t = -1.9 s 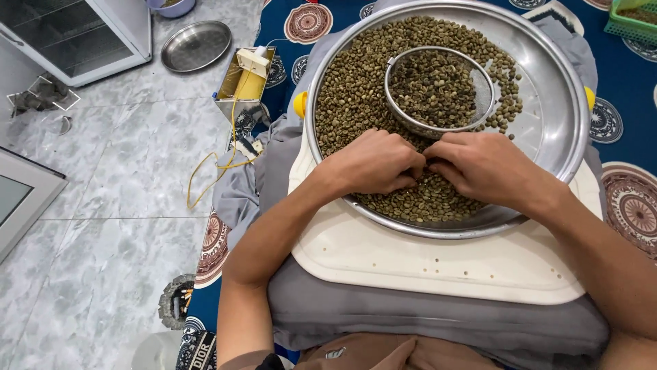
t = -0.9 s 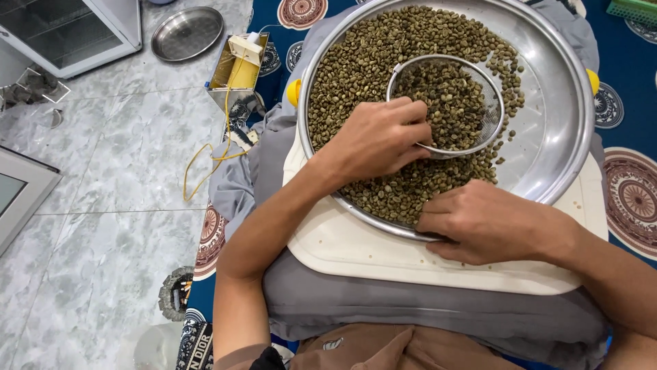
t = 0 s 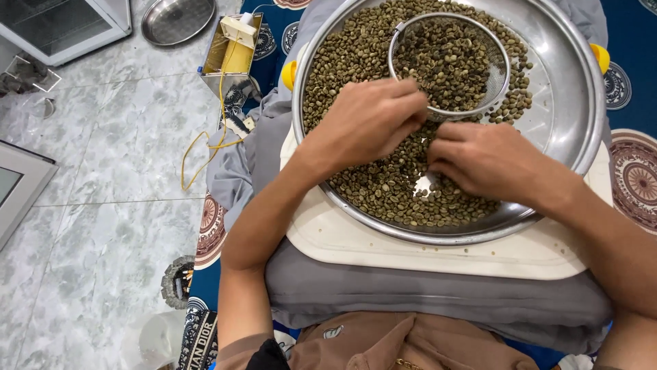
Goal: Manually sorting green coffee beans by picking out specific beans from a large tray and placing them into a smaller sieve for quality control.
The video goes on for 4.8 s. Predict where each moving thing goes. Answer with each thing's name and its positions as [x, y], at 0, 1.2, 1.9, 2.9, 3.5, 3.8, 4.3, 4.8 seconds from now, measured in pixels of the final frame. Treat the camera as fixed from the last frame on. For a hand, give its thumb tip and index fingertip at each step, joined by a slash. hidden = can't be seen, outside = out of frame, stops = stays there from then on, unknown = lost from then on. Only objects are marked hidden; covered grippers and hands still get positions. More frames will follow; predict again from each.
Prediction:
left hand: [418, 114]/[415, 113] [395, 181]/[404, 168] [402, 156]/[413, 152] [383, 172]/[389, 162] [395, 158]/[406, 149] [407, 163]/[407, 156] [402, 153]/[411, 149] [423, 131]/[427, 129]
right hand: [437, 164]/[437, 158] [441, 173]/[433, 165] [449, 162]/[446, 156] [421, 196]/[418, 175] [446, 159]/[439, 157] [443, 162]/[440, 155] [440, 164]/[435, 158] [430, 165]/[423, 159]

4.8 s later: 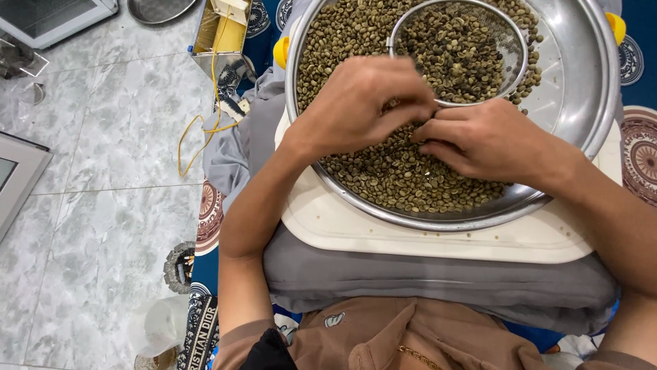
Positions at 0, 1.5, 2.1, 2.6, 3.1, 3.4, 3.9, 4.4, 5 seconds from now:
left hand: [423, 109]/[427, 107] [389, 149]/[393, 146] [389, 150]/[389, 137] [389, 147]/[393, 147] [409, 129]/[411, 123] [384, 133]/[391, 137] [389, 144]/[388, 140] [431, 102]/[425, 105] [387, 144]/[395, 142]
right hand: [432, 146]/[425, 139] [456, 89]/[450, 79] [415, 167]/[405, 150] [434, 154]/[431, 148] [438, 154]/[441, 156] [432, 161]/[423, 151] [430, 161]/[433, 154] [432, 167]/[440, 161] [428, 153]/[424, 146]

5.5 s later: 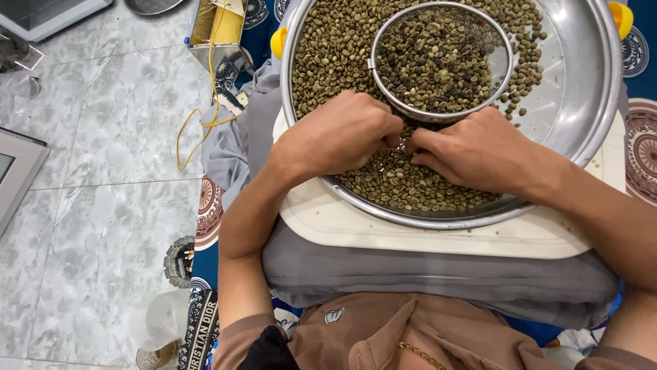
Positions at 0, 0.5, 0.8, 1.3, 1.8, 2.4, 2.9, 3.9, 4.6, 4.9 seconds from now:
left hand: [380, 143]/[389, 147] [418, 95]/[433, 91] [396, 173]/[411, 154] [398, 145]/[394, 141] [389, 147]/[405, 140] [393, 156]/[395, 151] [423, 132]/[426, 133] [384, 152]/[392, 151] [396, 156]/[399, 155] [396, 152]/[395, 145]
right hand: [419, 153]/[420, 146] [436, 150]/[438, 151] [453, 122]/[472, 153] [435, 153]/[432, 153] [427, 154]/[437, 147] [436, 164]/[432, 160] [436, 161]/[433, 156] [430, 158]/[431, 151] [433, 173]/[425, 162] [423, 162]/[436, 156]

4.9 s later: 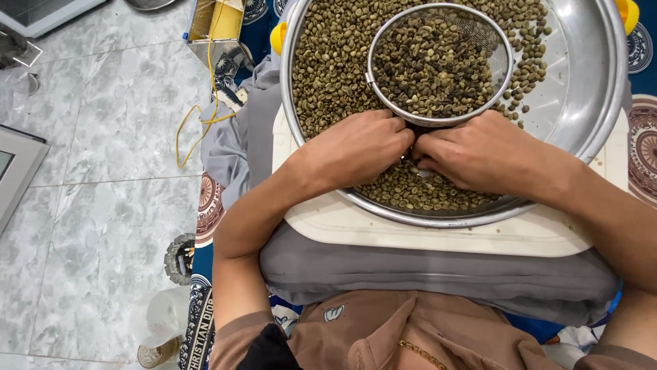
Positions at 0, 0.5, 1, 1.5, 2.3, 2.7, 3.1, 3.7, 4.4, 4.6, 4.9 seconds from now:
small round metal mesh sieve: [440, 63] [440, 63] [440, 63] [440, 63] [440, 63] [440, 63] [440, 63] [444, 45] [450, 43] stops
left hand: [395, 148]/[394, 141] [421, 112]/[422, 110] [403, 146]/[398, 147] [418, 94]/[428, 88] [390, 148]/[396, 146] [412, 141]/[413, 143] [389, 149]/[388, 148] [406, 146]/[400, 145] [410, 138]/[402, 121] [415, 128]/[408, 122] [412, 125]/[399, 118]
right hand: [423, 158]/[436, 152] [437, 144]/[433, 134] [430, 165]/[425, 157] [426, 157]/[433, 149] [422, 156]/[428, 148] [434, 163]/[439, 163] [444, 106]/[452, 95] [460, 96]/[462, 91] [466, 92]/[489, 102] [447, 131]/[448, 129] [446, 126]/[441, 122]

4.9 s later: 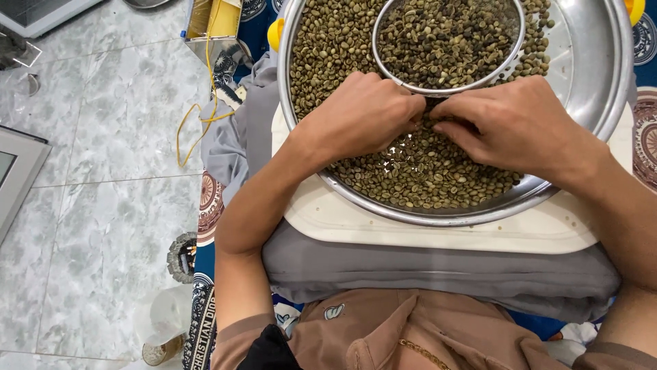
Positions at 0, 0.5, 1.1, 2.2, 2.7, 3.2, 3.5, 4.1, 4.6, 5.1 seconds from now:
left hand: [412, 121]/[399, 113] [389, 151]/[394, 145] [423, 149]/[421, 149] [416, 121]/[424, 123] [402, 150]/[406, 147] [393, 161]/[393, 158] [430, 91]/[426, 96] [393, 162]/[405, 158] [396, 159]/[396, 152] [400, 160]/[406, 158]
right hand: [447, 121]/[442, 117] [448, 147]/[444, 145] [456, 128]/[454, 124] [454, 147]/[445, 138] [453, 101]/[450, 100] [454, 103]/[450, 103] [464, 120]/[453, 126] [462, 128]/[451, 120] [449, 122]/[441, 116] [440, 128]/[436, 128]

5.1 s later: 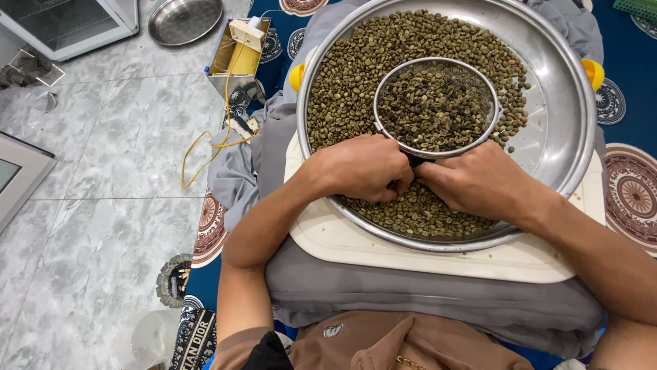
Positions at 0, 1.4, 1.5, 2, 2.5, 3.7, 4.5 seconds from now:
small round metal mesh sieve: [436, 107] [433, 105] [432, 105] [440, 90] [432, 88] stops
left hand: [392, 195]/[397, 193] [407, 192]/[419, 191] [411, 188]/[419, 189] [408, 175]/[411, 176] [396, 171]/[403, 170] [421, 176]/[419, 175] [432, 180]/[429, 179]
right hand: [427, 170]/[424, 170] [442, 154]/[445, 147] [443, 151]/[447, 148] [449, 134]/[457, 132] [450, 183]/[447, 179] [451, 155]/[447, 150] [468, 182]/[467, 178]

